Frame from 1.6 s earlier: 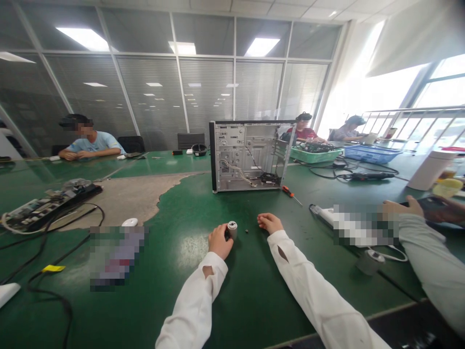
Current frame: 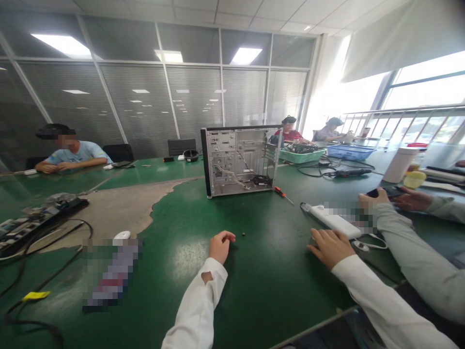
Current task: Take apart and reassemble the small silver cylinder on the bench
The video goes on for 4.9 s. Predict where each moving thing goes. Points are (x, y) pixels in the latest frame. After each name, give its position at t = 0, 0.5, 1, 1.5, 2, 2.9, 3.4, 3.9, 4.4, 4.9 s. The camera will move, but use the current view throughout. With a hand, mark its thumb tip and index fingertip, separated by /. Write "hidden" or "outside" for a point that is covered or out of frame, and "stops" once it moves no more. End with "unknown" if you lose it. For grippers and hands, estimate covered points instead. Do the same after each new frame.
small silver cylinder: (360, 250) (360, 250) (360, 250) (360, 250) hidden hidden (293, 254) (226, 232) stops
left hand: (227, 242)/(235, 238) (227, 242)/(234, 238) (225, 241)/(234, 238) (225, 240)/(233, 238) (225, 241)/(232, 238) (225, 241)/(233, 239) (225, 242)/(232, 239) (219, 243)/(223, 229) (231, 241)/(226, 234) (230, 243)/(226, 234)
right hand: (311, 244)/(311, 234) (323, 236)/(323, 228) (248, 240)/(238, 234) (295, 237)/(290, 234) (338, 227)/(338, 225) unknown

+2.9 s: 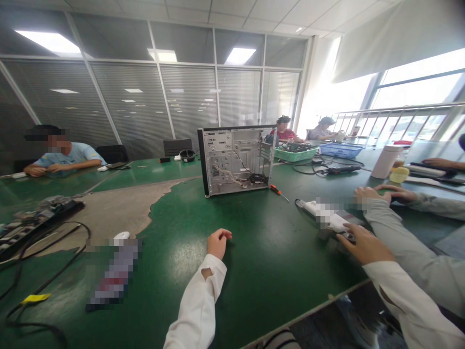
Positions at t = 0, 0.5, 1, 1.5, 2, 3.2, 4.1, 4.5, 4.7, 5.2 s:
small silver cylinder: hidden (288, 246) (224, 229) (226, 230) (224, 230) (226, 225) (231, 229) stops
left hand: (224, 238)/(231, 235) (224, 238)/(230, 235) (218, 240)/(221, 227) (229, 238)/(224, 231) (228, 239)/(225, 231) (219, 224)/(229, 226) (225, 227)/(233, 229) (228, 226)/(232, 229) (233, 229)/(230, 229) (228, 228)/(231, 229)

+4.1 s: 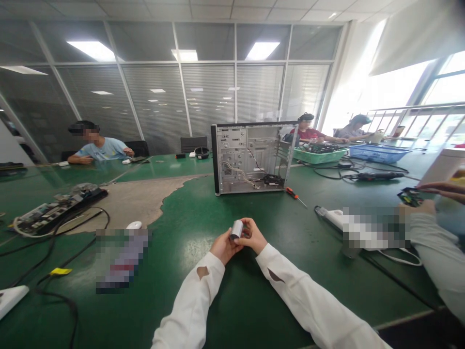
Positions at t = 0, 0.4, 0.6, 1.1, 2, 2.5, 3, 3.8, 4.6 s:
left hand: (232, 228)/(241, 231) (235, 227)/(239, 230) (240, 231)/(237, 231) (234, 229)/(238, 231) (232, 227)/(243, 229) (241, 234)/(235, 232) (233, 229)/(236, 231) (237, 235)/(235, 223) (236, 236)/(232, 225)

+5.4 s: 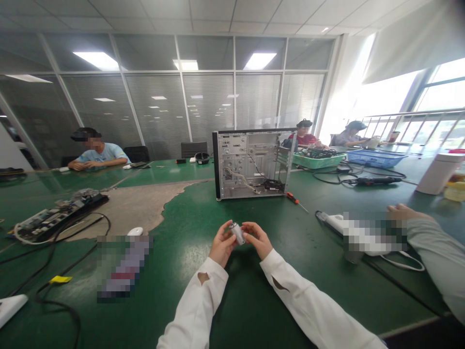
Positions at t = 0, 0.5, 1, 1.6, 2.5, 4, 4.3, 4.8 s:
small silver cylinder: (238, 234) (236, 233) (239, 237) (240, 237) (230, 234) (253, 252) (306, 266) (397, 279)
left hand: (236, 236)/(232, 222) (234, 233)/(230, 223) (243, 246)/(241, 231) (241, 247)/(241, 233) (230, 245)/(230, 230) (233, 251)/(244, 245) stops
right hand: (244, 235)/(243, 226) (249, 228)/(244, 225) (243, 236)/(242, 228) (243, 236)/(242, 233) (262, 237)/(254, 230) (250, 260)/(246, 246) (300, 272)/(299, 256) (388, 281)/(398, 266)

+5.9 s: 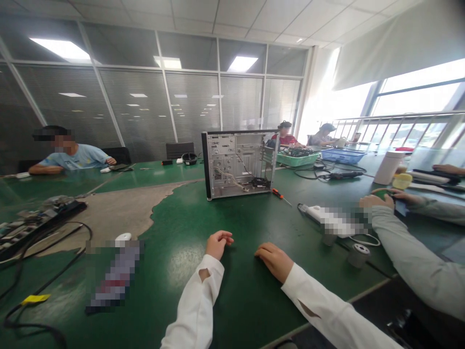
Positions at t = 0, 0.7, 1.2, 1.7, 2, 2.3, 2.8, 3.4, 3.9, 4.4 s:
small silver cylinder: (328, 238) (328, 238) (328, 238) (328, 238) (328, 238) (328, 238) (328, 234) (248, 233) (225, 233) (224, 234)
left hand: (225, 242)/(232, 236) (225, 242)/(232, 237) (225, 242)/(232, 237) (225, 242)/(232, 237) (225, 243)/(232, 237) (225, 242)/(232, 237) (226, 242)/(232, 236) (221, 242)/(227, 233) (217, 242)/(219, 226) (225, 243)/(225, 230)
right hand: (264, 254)/(256, 256) (357, 247)/(352, 241) (363, 246)/(358, 239) (359, 245)/(361, 246) (359, 247)/(358, 241) (342, 239)/(338, 230) (326, 231)/(324, 227) (250, 235)/(245, 223) (226, 231)/(225, 220) (241, 221)/(242, 220)

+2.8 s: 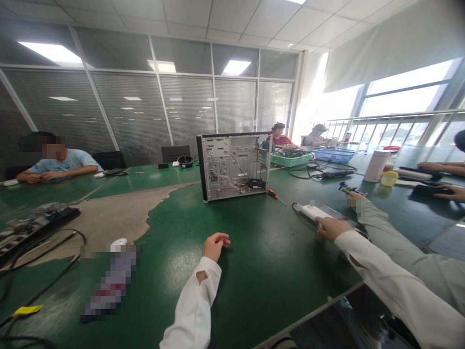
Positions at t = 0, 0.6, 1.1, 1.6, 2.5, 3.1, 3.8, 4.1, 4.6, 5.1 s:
small silver cylinder: (320, 233) (243, 234) (221, 235) stops
left hand: (222, 244)/(229, 238) (218, 244)/(223, 235) (214, 244)/(215, 229) (222, 245)/(221, 232) (226, 242)/(223, 233) (227, 238)/(224, 233) (223, 234)/(224, 231) (222, 234)/(226, 231) (220, 234)/(229, 232) (221, 236)/(231, 231)
right hand: (319, 229)/(317, 225) (245, 236)/(241, 224) (223, 233)/(221, 222) (237, 223)/(238, 221) (232, 247)/(222, 228) (229, 251)/(225, 225) (228, 250)/(225, 226) stops

